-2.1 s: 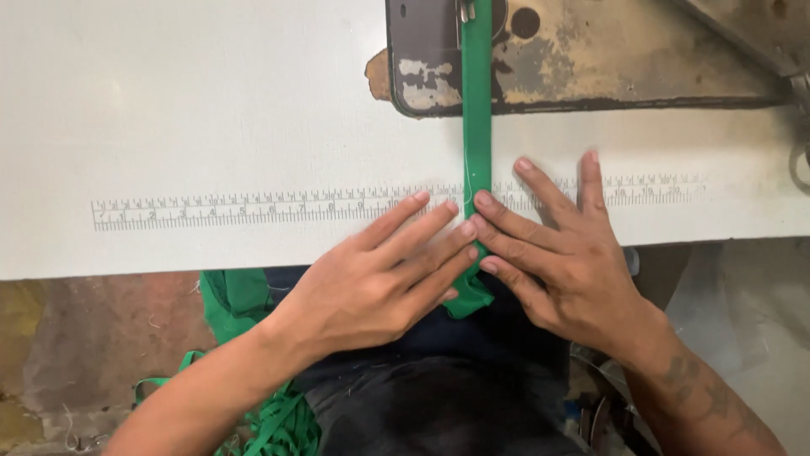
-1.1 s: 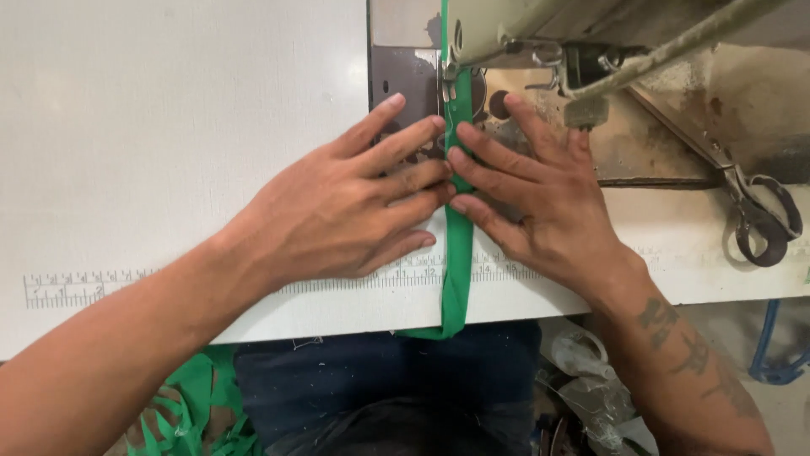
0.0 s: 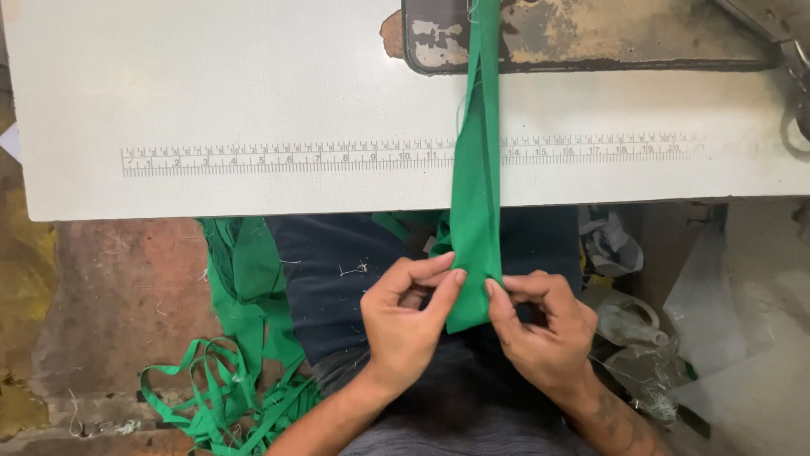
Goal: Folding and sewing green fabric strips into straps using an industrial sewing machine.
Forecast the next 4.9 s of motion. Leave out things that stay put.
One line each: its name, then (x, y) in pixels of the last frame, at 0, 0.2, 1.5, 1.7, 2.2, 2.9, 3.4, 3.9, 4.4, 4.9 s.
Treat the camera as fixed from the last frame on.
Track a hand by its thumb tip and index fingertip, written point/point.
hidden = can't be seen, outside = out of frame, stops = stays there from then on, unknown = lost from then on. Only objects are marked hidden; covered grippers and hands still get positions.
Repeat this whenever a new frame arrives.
green fabric strip: (478, 171) (478, 165) (482, 149) (490, 154) (483, 154) (484, 152) (486, 132) (485, 120) (484, 80) (490, 59)
left hand: (458, 274)/(451, 257) (465, 276)/(448, 248) (461, 94)/(454, 102) (475, 109)/(465, 121) (462, 254)/(443, 225) (472, 272)/(480, 247) (472, 259)/(476, 255) (475, 254)/(472, 260) (454, 195)/(474, 169) (468, 156)/(479, 100)
right hand: (490, 288)/(507, 283) (492, 289)/(507, 287) (489, 286)/(500, 282) (495, 287)/(506, 284) (491, 294)/(510, 278) (490, 299)/(503, 290) (507, 150)/(522, 72) (476, 148)/(475, 61) (481, 200)/(476, 143) (481, 140)/(481, 67)

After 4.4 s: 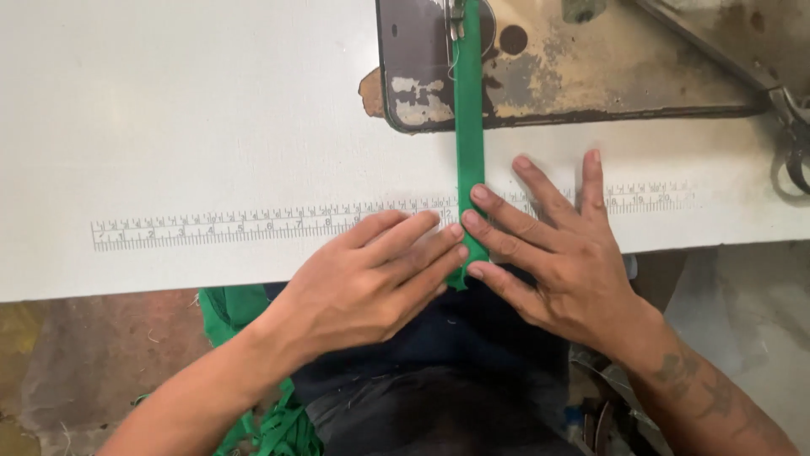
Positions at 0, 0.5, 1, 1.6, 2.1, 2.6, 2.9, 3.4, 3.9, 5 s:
green fabric strip: (470, 152) (476, 132) (475, 121) (469, 178) (477, 210) (475, 199) (477, 183) (470, 148) (470, 122) (474, 159)
green fabric strip: hidden hidden hidden hidden hidden hidden hidden hidden (435, 282) (458, 260)
left hand: (443, 276)/(462, 246) (456, 230)/(466, 170) (450, 161)/(468, 102) (436, 303)/(420, 286) (462, 341)/(460, 334) (462, 334)/(465, 329) (462, 322)/(460, 328) (472, 308)/(465, 294) (452, 242)/(466, 191) (490, 282)/(494, 148)
right hand: (471, 267)/(464, 216) (470, 202)/(466, 138) (474, 132)/(463, 68) (468, 302)/(483, 266) (498, 343)/(514, 345) (472, 357)/(486, 369) (487, 224)/(503, 152) (467, 228)/(460, 159) (473, 228)/(462, 158) unknown

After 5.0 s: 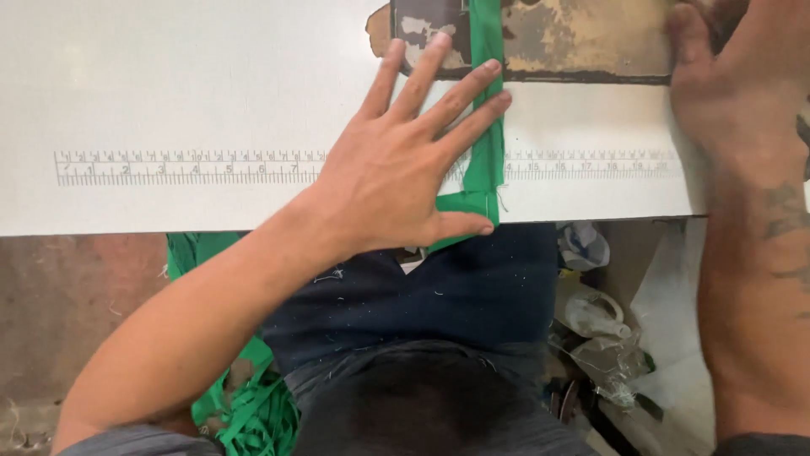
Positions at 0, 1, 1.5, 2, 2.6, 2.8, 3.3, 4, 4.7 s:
green fabric strip: (486, 108) (495, 107) (498, 99) (498, 99) (489, 104) (491, 100) stops
green fabric strip: (466, 209) (480, 214) (467, 237) (303, 263) stops
large metal scissors: hidden (668, 171) (698, 181) (784, 125) stops
left hand: (496, 234)/(512, 91) (508, 234)/(525, 90) (476, 239)/(467, 174) (127, 317)/(58, 318) (484, 186)/(450, 180) (488, 190)/(455, 192) (485, 188)/(476, 182) (485, 181)/(481, 207) (484, 229)/(485, 183)

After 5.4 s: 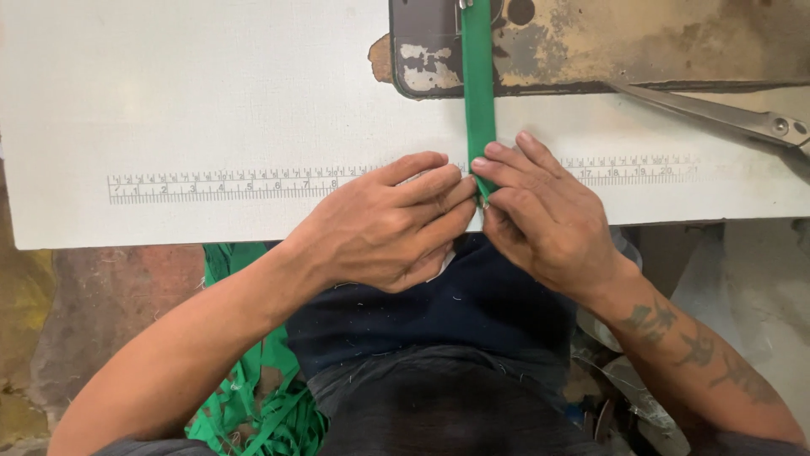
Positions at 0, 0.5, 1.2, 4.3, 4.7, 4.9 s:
green fabric strip: (478, 101) (481, 110) (475, 121) hidden hidden hidden
green fabric strip: (308, 269) (308, 269) (308, 269) (289, 285) (290, 265) (442, 214)
left hand: (458, 240)/(468, 202) (456, 244)/(470, 200) (461, 172)/(486, 125) (203, 294)/(212, 269) (304, 310)/(297, 282) (453, 245)/(439, 238)
right hand: (483, 198)/(493, 200) (480, 200)/(490, 200) (471, 244)/(467, 195) (339, 289)/(350, 256) (387, 381)/(374, 261) (459, 288)/(450, 247)

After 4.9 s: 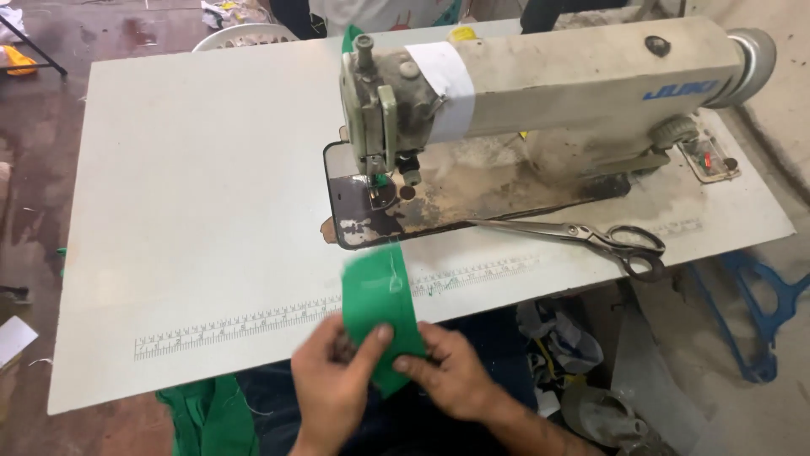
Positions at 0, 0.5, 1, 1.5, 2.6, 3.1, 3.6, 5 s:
green fabric strip: (381, 317) (412, 320) (400, 268) (408, 290) (405, 292) (401, 291) (403, 287) (400, 298)
left hand: (383, 330)/(374, 328) (377, 272)/(369, 259) (356, 258)/(365, 258) (376, 295)/(371, 296) (380, 305)/(366, 282) (391, 326)/(384, 302) (383, 315)/(383, 300) (363, 285)/(361, 303)
right hand: (397, 363)/(387, 337) (453, 340)/(454, 315) (399, 327)/(404, 282) (424, 312)/(424, 308) (435, 300)/(399, 304) (429, 313)/(395, 305) (403, 304)/(418, 253) (404, 306)/(384, 296)

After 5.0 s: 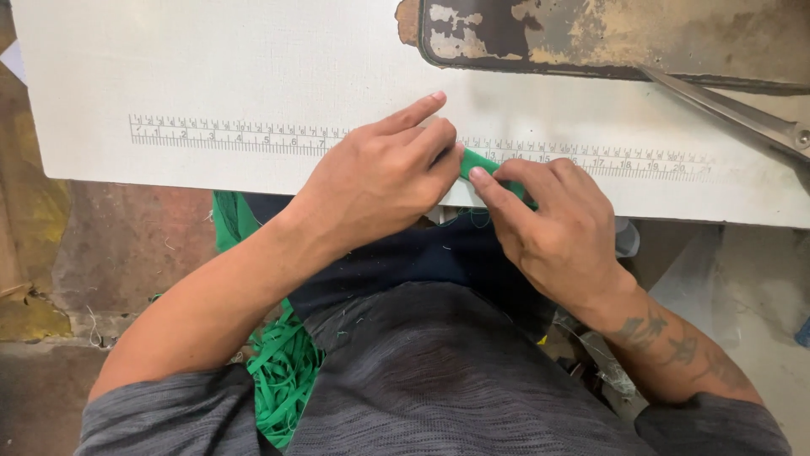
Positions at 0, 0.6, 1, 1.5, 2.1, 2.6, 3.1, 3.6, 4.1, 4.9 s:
green fabric strip: (487, 171) (454, 136) (451, 135) (470, 128) (484, 129) (487, 121) (492, 96) (495, 89) (499, 93) (486, 146)
left hand: (442, 141)/(429, 163) (452, 207)/(457, 142) (415, 105)/(445, 62) (440, 156)/(467, 120) (445, 185)/(481, 135) (439, 152)/(474, 121) (465, 92)/(502, 34) (468, 100)/(501, 33) (482, 104)/(510, 34) (451, 241)/(436, 216)
right hand: (491, 187)/(469, 168) (468, 177)/(464, 153) (467, 107)/(474, 54) (466, 146)/(486, 57) (492, 126)/(490, 52) (480, 127)/(488, 45) (503, 68)/outside (505, 62)/outside (509, 57)/outside (482, 249)/(491, 247)

